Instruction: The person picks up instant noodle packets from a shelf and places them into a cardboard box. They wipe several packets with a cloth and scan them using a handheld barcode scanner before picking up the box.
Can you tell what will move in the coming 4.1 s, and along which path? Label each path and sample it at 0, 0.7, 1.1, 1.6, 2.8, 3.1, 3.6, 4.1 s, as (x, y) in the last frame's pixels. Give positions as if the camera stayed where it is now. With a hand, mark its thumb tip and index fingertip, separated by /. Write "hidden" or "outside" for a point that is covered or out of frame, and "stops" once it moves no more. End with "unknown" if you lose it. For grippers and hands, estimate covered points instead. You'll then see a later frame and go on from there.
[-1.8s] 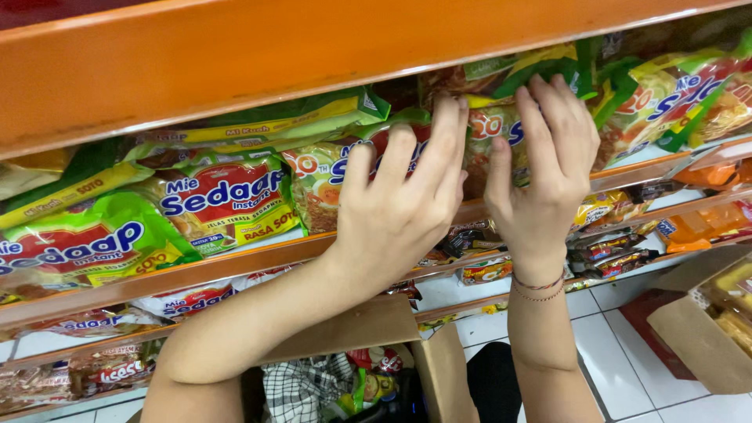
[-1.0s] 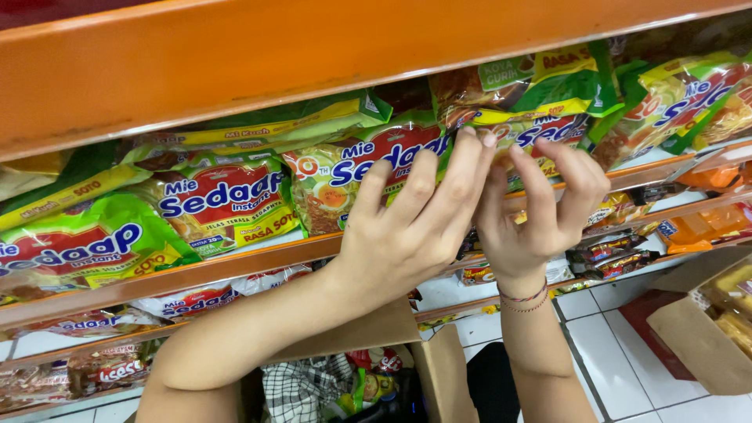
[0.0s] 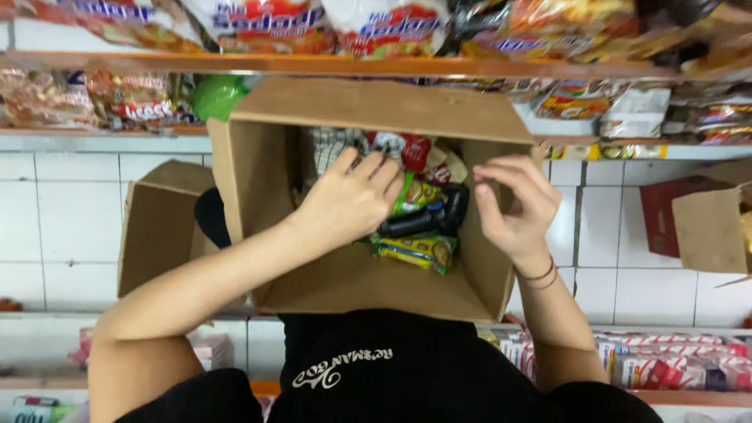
green Mie Sedaap noodle packet: (411, 195) (411, 195) (385, 241) (385, 245) (707, 191) outside hidden hidden
left hand: (382, 198)/(387, 181) (408, 206)/(408, 209) (404, 224)/(399, 206) (412, 219)/(396, 219) (494, 168)/(498, 153) (683, 154)/outside unknown
right hand: (481, 180)/(483, 170) (426, 207)/(420, 198) (425, 206)/(419, 195) (409, 273)/(424, 205) (639, 221)/(722, 148) outside outside unknown

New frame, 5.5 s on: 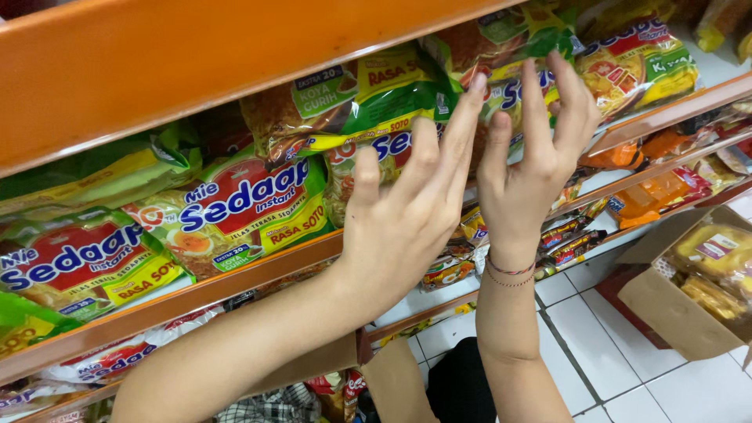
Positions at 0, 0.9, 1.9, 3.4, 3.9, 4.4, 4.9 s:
green Mie Sedaap noodle packet: hidden hidden hidden outside (399, 390) (373, 411) outside
black and white checkered cloth: (268, 409) (268, 409) (268, 409) (268, 409) outside outside outside
pale green cloth: hidden hidden hidden hidden outside outside (261, 418)
left hand: (436, 174)/(450, 109) (400, 276)/(402, 239) outside/(305, 419) outside/(269, 419) outside outside outside/(322, 392)
right hand: (500, 107)/(526, 72) (480, 152)/(501, 123) (319, 395)/(308, 389) outside/(297, 400) (408, 417)/(419, 362) (386, 413)/(382, 358) outside/(374, 385)

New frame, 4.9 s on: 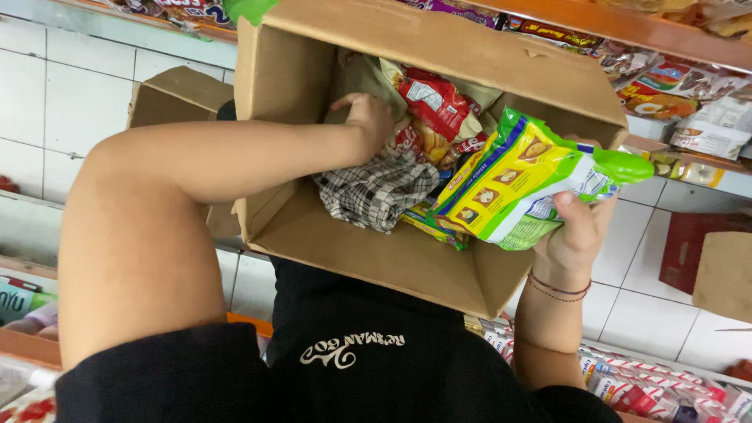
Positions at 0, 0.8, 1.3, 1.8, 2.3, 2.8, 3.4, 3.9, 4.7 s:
green Mie Sedaap noodle packet: (531, 182) (534, 155) (510, 112) outside (620, 29) (581, 40) (584, 69) (497, 106) (518, 18)
pale green cloth: (362, 82) (437, 52) (337, 4) (355, 139) (451, 185) (385, 156) (394, 157) (396, 87) (422, 121)
left hand: (378, 133)/(408, 113) (387, 163)/(407, 115) (435, 170)/(471, 18) (480, 217)/(549, 129) (464, 225)/(534, 193) (420, 125)/(463, 69) (420, 215)/(481, 180) (452, 160)/(504, 31) (474, 187)/(549, 156)
right hand: (563, 194)/(577, 147) (555, 179)/(579, 129) (479, 114)/(460, 69) (536, 107)/(523, 66) outside outside (671, 108)/(594, 19) (521, 124)/(492, 47) (604, 92)/(508, 76)

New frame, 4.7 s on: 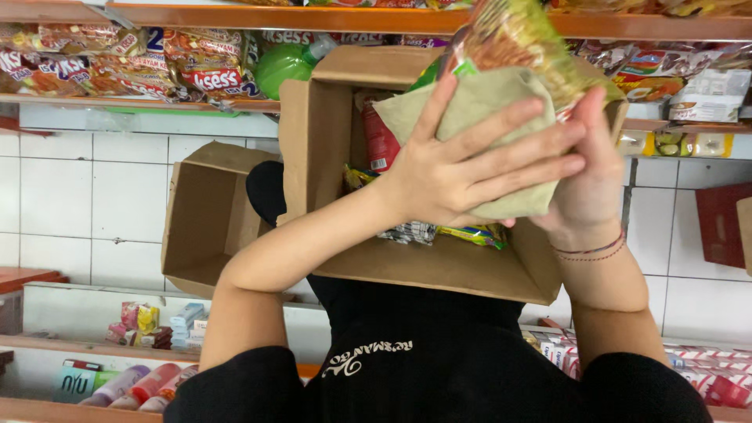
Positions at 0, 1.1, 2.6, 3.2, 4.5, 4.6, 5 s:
green Mie Sedaap noodle packet: (517, 56) (601, 154) (609, 127) (527, 152) (488, 109) (538, 122) (632, 155)
black and white checkered cloth: (409, 233) (427, 196) (430, 179) (469, 190) (531, 186) (511, 199) (405, 184)
pale green cloth: (476, 141) (438, 145) stops
left hand: (512, 187)/(568, 150) (386, 230)/(440, 201) (433, 221)/(430, 168) (482, 226)/(463, 171) (512, 198)/(549, 185) (492, 213)/(525, 201) (416, 196)/(449, 171)
right hand: (599, 94)/(519, 98) (717, 145)/(653, 108) (744, 152)/(668, 87) (539, 167)/(543, 90) (581, 139)/(506, 120) (628, 131)/(542, 109) (670, 186)/(666, 136)

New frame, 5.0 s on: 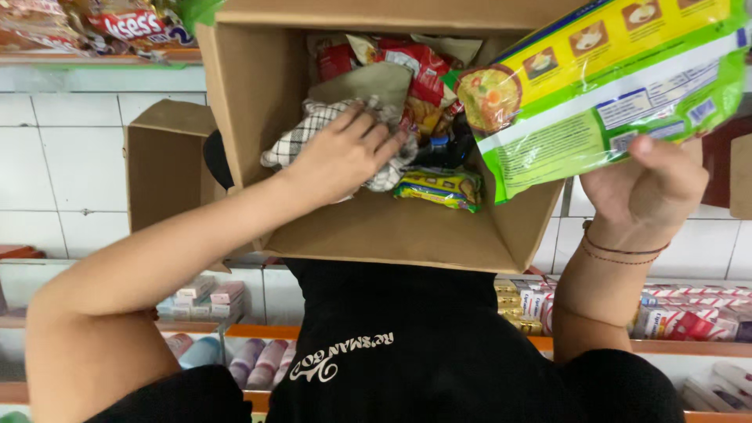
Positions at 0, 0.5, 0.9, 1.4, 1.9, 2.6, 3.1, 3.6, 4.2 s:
green Mie Sedaap noodle packet: (605, 94) (636, 128) (626, 123) (587, 142) (548, 131) (534, 131) (601, 112) (562, 122) (535, 159)
black and white checkered cloth: (335, 143) (376, 132) stops
black handheld barcode scanner: (447, 147) (467, 144) (477, 145) (453, 144) (476, 197) (463, 198) (441, 147) (413, 162) (413, 162)
left hand: (372, 154)/(406, 124) (425, 173)/(436, 141) (442, 170)/(437, 140) (401, 157)/(422, 170) (440, 263)/(454, 174) (443, 264)/(454, 174) (420, 150)/(430, 134) (441, 98)/(473, 104) (443, 192)/(459, 114)
right hand: (644, 130)/(645, 68) (695, 147)/(666, 107) (660, 165)/(669, 100) (601, 207)/(616, 137) (572, 193)/(572, 121) (558, 191)/(553, 121) (588, 166)/(629, 102) (550, 168)/(515, 145) (578, 226)/outside

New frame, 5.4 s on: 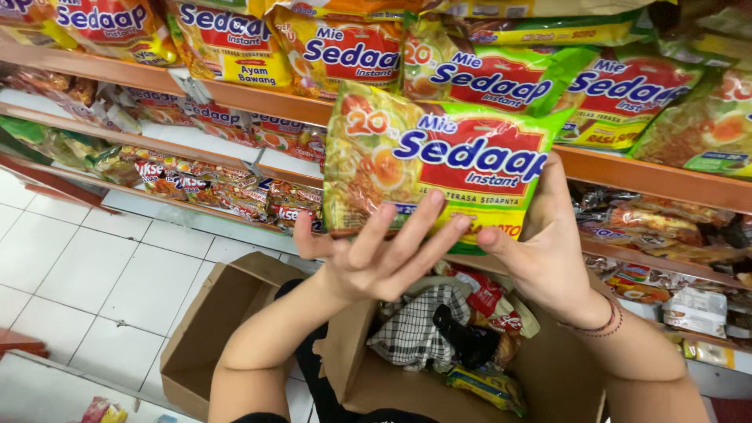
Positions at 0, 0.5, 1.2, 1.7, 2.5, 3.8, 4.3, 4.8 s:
green Mie Sedaap noodle packet: (437, 167) (382, 61) (480, 9) outside outside hidden hidden hidden
left hand: (444, 230)/(465, 210) (373, 116)/(389, 88) (458, 34)/(473, 2) (460, 14)/outside (460, 62)/(469, 2) (441, 248)/(456, 219) (473, 315)/(477, 307) (496, 306)/(515, 302)
right hand: (482, 227)/(511, 147) (549, 83)/(547, 31) (528, 95)/(544, 66) (528, 98)/(563, 42) (527, 77)/outside (530, 265)/(536, 241) (536, 305)/(527, 292) (541, 305)/(538, 304)

